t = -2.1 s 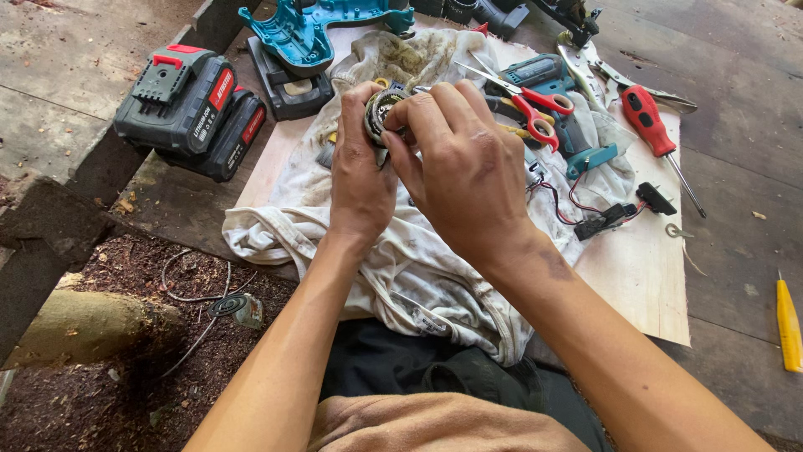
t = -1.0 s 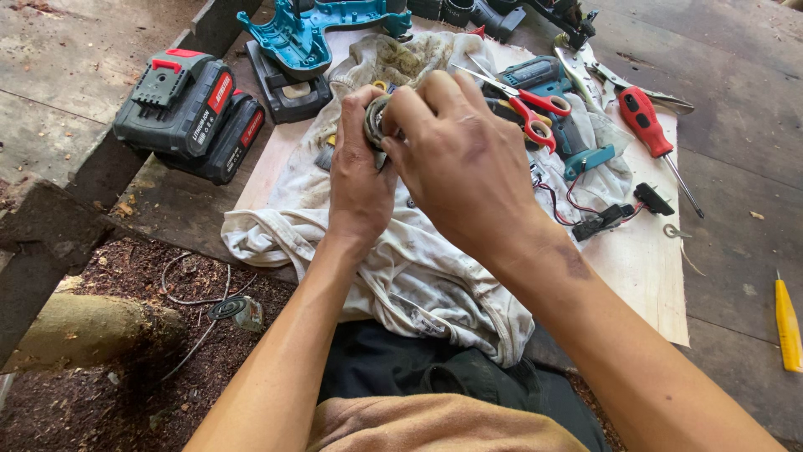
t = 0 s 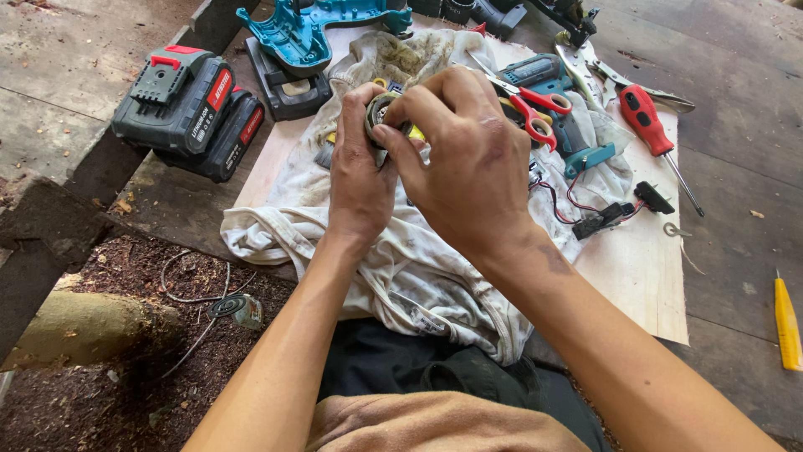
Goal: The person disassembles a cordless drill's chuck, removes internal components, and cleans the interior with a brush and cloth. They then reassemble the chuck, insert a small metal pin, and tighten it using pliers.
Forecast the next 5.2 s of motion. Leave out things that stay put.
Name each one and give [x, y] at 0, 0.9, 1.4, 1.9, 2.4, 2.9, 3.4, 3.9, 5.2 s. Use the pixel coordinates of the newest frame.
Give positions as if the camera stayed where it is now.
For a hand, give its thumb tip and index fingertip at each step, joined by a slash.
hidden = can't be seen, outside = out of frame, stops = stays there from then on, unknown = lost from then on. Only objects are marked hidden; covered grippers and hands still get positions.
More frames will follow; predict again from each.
drill chuck and gearbox assembly: [383, 118] [382, 122] [383, 121] [384, 106] [384, 102] [384, 104] [392, 105] [390, 99] [403, 115]
left hand: [413, 134]/[379, 89] [414, 131]/[385, 93] [406, 128]/[384, 90] [392, 116]/[376, 78] [396, 100]/[382, 74] [410, 116]/[380, 78] [418, 130]/[384, 77] [428, 120]/[383, 78] [432, 145]/[401, 90]
right hand: [383, 129]/[398, 119] [409, 134]/[408, 107] [398, 133]/[408, 114] [392, 123]/[409, 109] [385, 111]/[407, 103] [383, 105]/[409, 99] [404, 105]/[418, 79] [433, 106]/[407, 88] [423, 191]/[433, 188]

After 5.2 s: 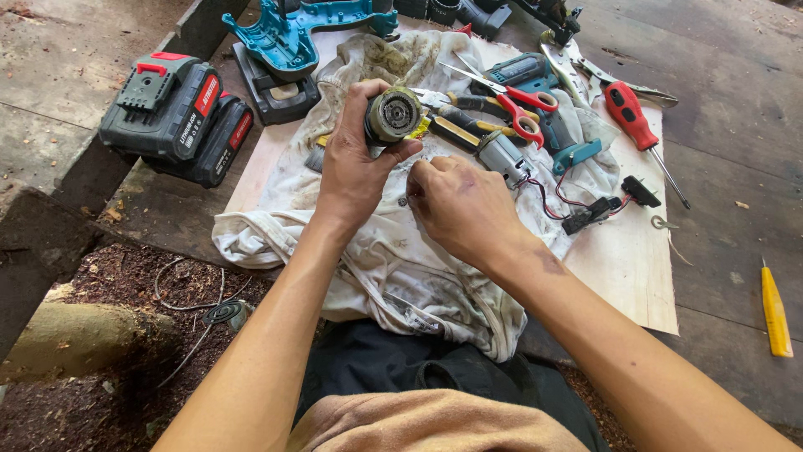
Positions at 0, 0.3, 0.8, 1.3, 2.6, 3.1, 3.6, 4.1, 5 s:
drill chuck and gearbox assembly: [393, 117] [386, 117] [374, 113] [370, 116] [365, 121] [367, 114] [376, 110] stops
small metal gear: hidden [425, 133] [398, 96] [386, 99] hidden hidden [381, 102] [382, 109] [381, 109]
left hand: [422, 146]/[390, 92] [417, 143]/[384, 89] [410, 138]/[377, 86] [402, 139]/[375, 85] [393, 139]/[373, 81] [392, 136]/[365, 83] [415, 131]/[376, 82] stops
right hand: [414, 192]/[424, 188] [428, 131]/[438, 129] [399, 103]/[399, 81] [383, 109]/[393, 83] [373, 105]/[381, 102] [364, 127]/[368, 113] [422, 145]/[421, 126] [412, 181]/[413, 167] [400, 198]/[418, 193]

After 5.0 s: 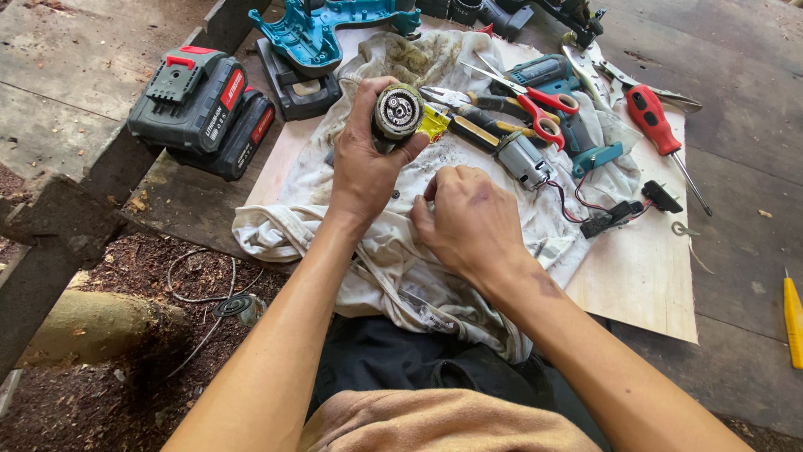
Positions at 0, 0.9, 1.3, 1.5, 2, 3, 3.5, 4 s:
small metal gear: hidden [438, 110] [409, 109] [404, 109] [405, 108] hidden hidden hidden
right hand: [417, 200]/[434, 195] [440, 108]/[456, 107] [408, 114]/[423, 98] [408, 116]/[420, 103] [412, 113]/[416, 102] [412, 110]/[422, 110] [412, 116]/[428, 118] [414, 129]/[421, 119]

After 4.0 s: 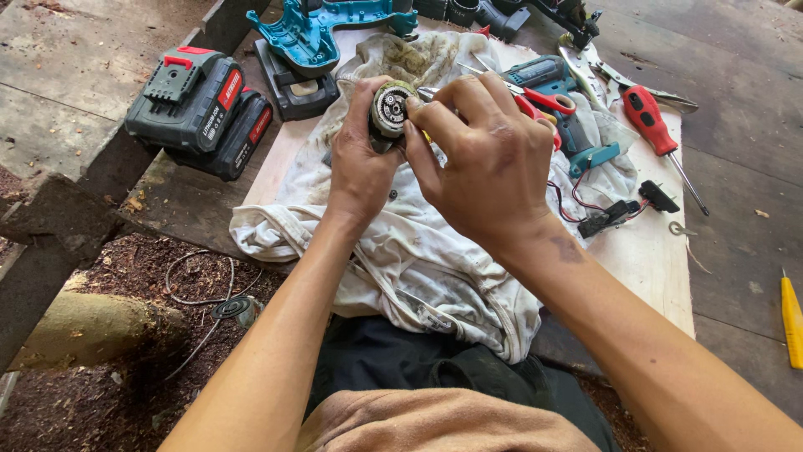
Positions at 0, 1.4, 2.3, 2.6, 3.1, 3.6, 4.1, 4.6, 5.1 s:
small metal gear: [393, 195] [393, 195] hidden hidden [399, 113] [397, 112] [393, 109] hidden hidden
left hand: [411, 135]/[391, 81] [422, 124]/[386, 78] [426, 127]/[388, 76] [424, 124]/[390, 77] [416, 128]/[387, 76] [413, 128]/[386, 76] [408, 130]/[387, 75] [424, 135]/[393, 84] [422, 136]/[393, 79]
right hand: [410, 125]/[416, 115] [414, 170]/[421, 161] [395, 191]/[411, 187] [414, 174]/[432, 175] [395, 120]/[417, 104] [398, 119]/[417, 102] [397, 112]/[411, 104] [401, 122]/[407, 111] [402, 119]/[406, 107]

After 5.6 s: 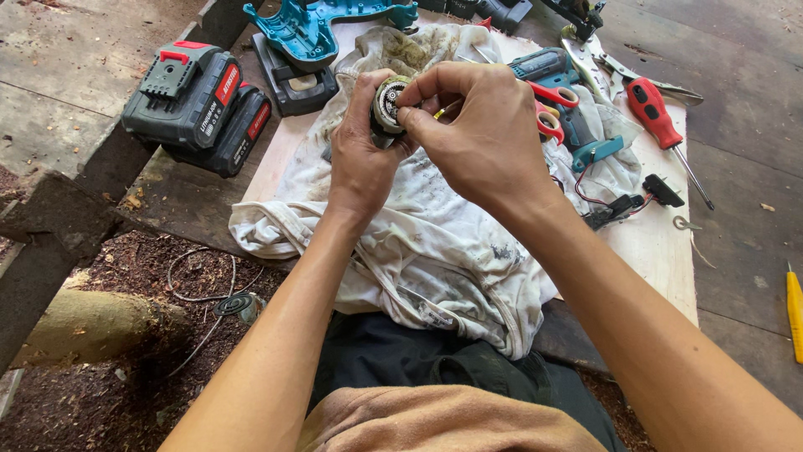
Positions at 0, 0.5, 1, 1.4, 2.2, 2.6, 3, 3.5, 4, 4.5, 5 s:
right hand: [406, 111]/[406, 99] [403, 110]/[407, 102] [406, 109]/[409, 103] [406, 109]/[405, 99] [409, 103]/[410, 94] [402, 107]/[406, 98] [406, 107]/[405, 96] [405, 116]/[411, 106] [410, 107]/[408, 97] [423, 102]/[419, 90] [461, 153]/[463, 147]

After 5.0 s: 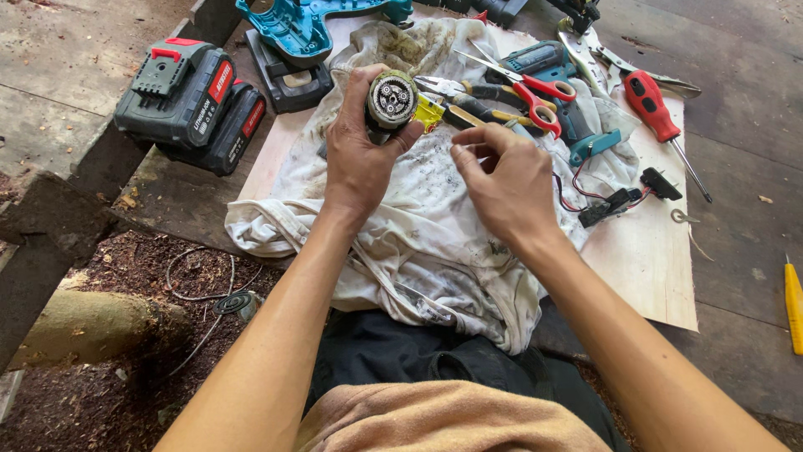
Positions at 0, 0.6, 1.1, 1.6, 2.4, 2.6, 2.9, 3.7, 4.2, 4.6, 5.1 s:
drill chuck and gearbox assembly: [390, 104] [394, 105] [380, 97] [391, 111] [378, 121] [376, 102] [405, 103] [400, 142] [380, 146] stops
left hand: [427, 123]/[389, 72] [428, 126]/[394, 73] [423, 122]/[383, 76] [429, 129]/[400, 97] [394, 117]/[387, 102] [411, 102]/[386, 79] [421, 133]/[400, 81] [411, 166]/[379, 101] [377, 241]/[383, 226] [380, 208]/[363, 207] [345, 212]/[364, 202]
right hand: [455, 149]/[457, 143] [443, 162]/[444, 152] [442, 165]/[445, 153] [440, 167]/[443, 155] [436, 153]/[442, 125] [429, 164]/[437, 127] [442, 161]/[448, 133] [433, 196]/[459, 143] [446, 189]/[444, 166] [402, 237]/[399, 203] [419, 208]/[436, 208]

